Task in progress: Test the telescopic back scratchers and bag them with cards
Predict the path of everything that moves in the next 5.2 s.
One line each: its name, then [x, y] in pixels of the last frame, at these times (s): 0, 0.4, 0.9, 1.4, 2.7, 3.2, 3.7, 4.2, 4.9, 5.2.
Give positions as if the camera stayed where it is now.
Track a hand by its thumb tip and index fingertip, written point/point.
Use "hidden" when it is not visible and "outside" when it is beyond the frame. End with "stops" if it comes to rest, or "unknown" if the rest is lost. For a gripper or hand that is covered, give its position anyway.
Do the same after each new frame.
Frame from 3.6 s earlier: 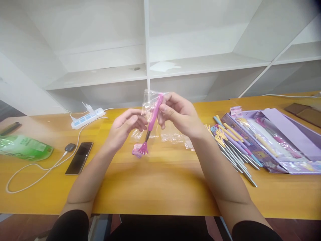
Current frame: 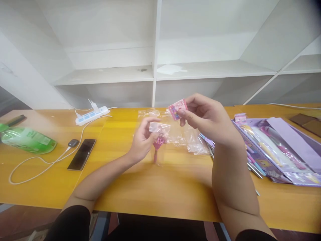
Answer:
pink back scratcher: [157, 149] [154, 151] [150, 151] [150, 153] [151, 151] [150, 151] [161, 145] [149, 144] [145, 142] [149, 143]
clear plastic bag: [158, 145] [155, 147] [152, 148] [151, 151] [153, 150] [151, 150] [162, 143] [149, 142] [146, 139] [151, 140]
pink printed card: [178, 109] [172, 127] [155, 124] [152, 129] [151, 137] [151, 139] [165, 123] [148, 115] [145, 111] [157, 118]
left hand: [161, 129]/[160, 123] [153, 123]/[154, 126] [149, 121]/[156, 129] [149, 119]/[157, 129] [144, 118]/[161, 120] [143, 119]/[161, 119] [168, 137]/[171, 136] [152, 122]/[157, 125] [147, 120]/[153, 126] [157, 127]/[161, 136]
right hand: [177, 114]/[179, 112] [175, 129]/[175, 130] [163, 127]/[169, 124] [165, 131]/[159, 129] [159, 142]/[149, 136] [161, 139]/[154, 138] [174, 113]/[165, 112] [166, 118]/[152, 112] [166, 122]/[155, 116] [162, 120]/[156, 111]

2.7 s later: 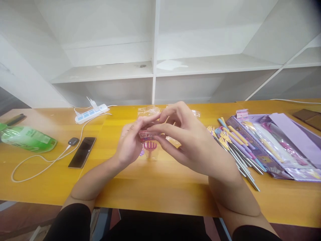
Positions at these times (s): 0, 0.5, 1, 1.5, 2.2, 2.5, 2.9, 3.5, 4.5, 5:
pink back scratcher: [150, 149] [149, 149] [160, 142] [148, 141] [144, 140] [148, 141] [150, 137] [155, 138] [183, 131] [246, 138]
clear plastic bag: [151, 147] [150, 148] [162, 140] [148, 139] [144, 136] [149, 138] [151, 136] [156, 137] [181, 126] [243, 135]
pink printed card: [148, 135] [150, 136] [163, 120] [148, 111] [146, 108] [158, 114] [160, 117] [165, 123] [170, 100] hidden
left hand: [142, 115]/[160, 116] [142, 116]/[160, 115] [168, 134]/[171, 133] [151, 119]/[156, 122] [145, 117]/[152, 123] [156, 124]/[160, 133] [159, 130]/[160, 145] [166, 136]/[163, 149] [159, 125]/[160, 114] [156, 129]/[158, 127]
right hand: [158, 139]/[147, 134] [160, 137]/[153, 135] [173, 109]/[164, 109] [165, 115]/[150, 108] [165, 118]/[154, 113] [161, 117]/[155, 107] [156, 121]/[157, 120] [150, 128]/[159, 127] [187, 147]/[189, 151] unknown

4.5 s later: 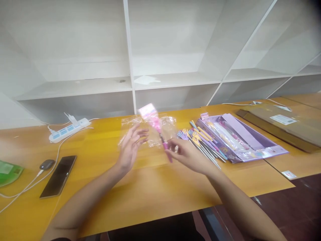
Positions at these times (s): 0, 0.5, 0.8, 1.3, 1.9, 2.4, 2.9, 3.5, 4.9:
pink back scratcher: [161, 137] [202, 137] [230, 137] stops
clear plastic bag: [160, 133] [200, 134] [227, 135] stops
yellow telescopic back scratcher: hidden hidden hidden [206, 134] [204, 133] [201, 128] [197, 117] [133, 123] [161, 125]
left hand: [141, 134]/[141, 125] [138, 139]/[140, 137] [142, 142]/[143, 142] [143, 143]/[144, 144] [144, 144]/[145, 146] [144, 145]/[146, 146] [143, 144]/[145, 145] [140, 133]/[141, 137] [136, 137]/[141, 131]

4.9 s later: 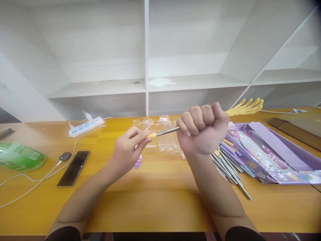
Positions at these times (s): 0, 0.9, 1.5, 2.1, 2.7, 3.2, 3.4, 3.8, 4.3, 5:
yellow telescopic back scratcher: [177, 129] [171, 123] [167, 126] [164, 129] [162, 130] [154, 125] [148, 120] [144, 122] [141, 123] [143, 113]
left hand: [148, 139]/[154, 133] [137, 134]/[143, 129] [140, 136]/[146, 131] [142, 136]/[148, 132] [144, 138]/[148, 134] [137, 133]/[139, 130] [131, 128]/[131, 128] [130, 129]/[129, 125] [131, 127]/[132, 124] [112, 117]/[114, 116]
right hand: [222, 98]/[209, 127] [195, 105]/[175, 104] [177, 112]/[158, 115] [173, 115]/[152, 117] [169, 118]/[148, 121] [163, 112]/[149, 114] [162, 116]/[173, 92] [169, 114]/[159, 114] [156, 120]/[155, 122] [176, 106]/[178, 108]

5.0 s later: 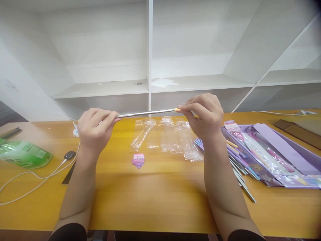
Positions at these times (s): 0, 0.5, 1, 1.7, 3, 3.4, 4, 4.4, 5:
yellow telescopic back scratcher: [146, 113] [147, 113] [146, 113] [153, 106] [166, 104] [167, 104] [165, 105] [167, 105] [162, 109]
left hand: [117, 117]/[119, 117] [117, 117]/[119, 118] [116, 116]/[116, 117] [101, 111]/[102, 112] [83, 111]/[82, 111] [85, 111]/[80, 108] [83, 111]/[81, 110] [83, 112]/[80, 112] [92, 116]/[90, 117]
right hand: [180, 107]/[181, 109] [181, 108]/[183, 111] [181, 108]/[182, 111] [211, 100]/[209, 102] [258, 93]/[262, 97] [258, 98]/[258, 94] [249, 100]/[248, 99] [252, 98]/[254, 101] [235, 99]/[234, 99]

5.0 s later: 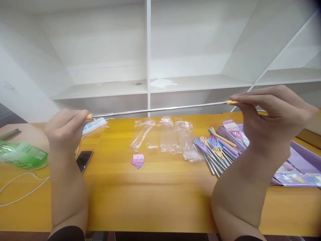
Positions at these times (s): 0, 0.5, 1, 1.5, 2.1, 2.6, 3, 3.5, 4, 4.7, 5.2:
yellow telescopic back scratcher: [160, 109] [154, 112] [153, 115] [155, 117] [146, 125] [145, 128] [145, 127] [142, 126] [147, 115] [147, 112] [150, 107]
left hand: [90, 117]/[89, 118] [106, 119]/[106, 122] [114, 122]/[114, 123] [119, 124]/[121, 125] [129, 128]/[133, 129] [129, 130]/[133, 131] [131, 131]/[136, 127] [133, 128]/[135, 128] [117, 120]/[119, 120] [114, 117]/[115, 117] [96, 114]/[97, 112]
right hand: [232, 99]/[231, 99] [207, 104]/[202, 107] [198, 107]/[191, 110] [195, 110]/[189, 113] [174, 119]/[165, 123] [170, 123]/[164, 127] [164, 123]/[161, 124] [158, 123]/[156, 124] [181, 110]/[180, 111] [186, 107]/[186, 108] [208, 101]/[208, 101]

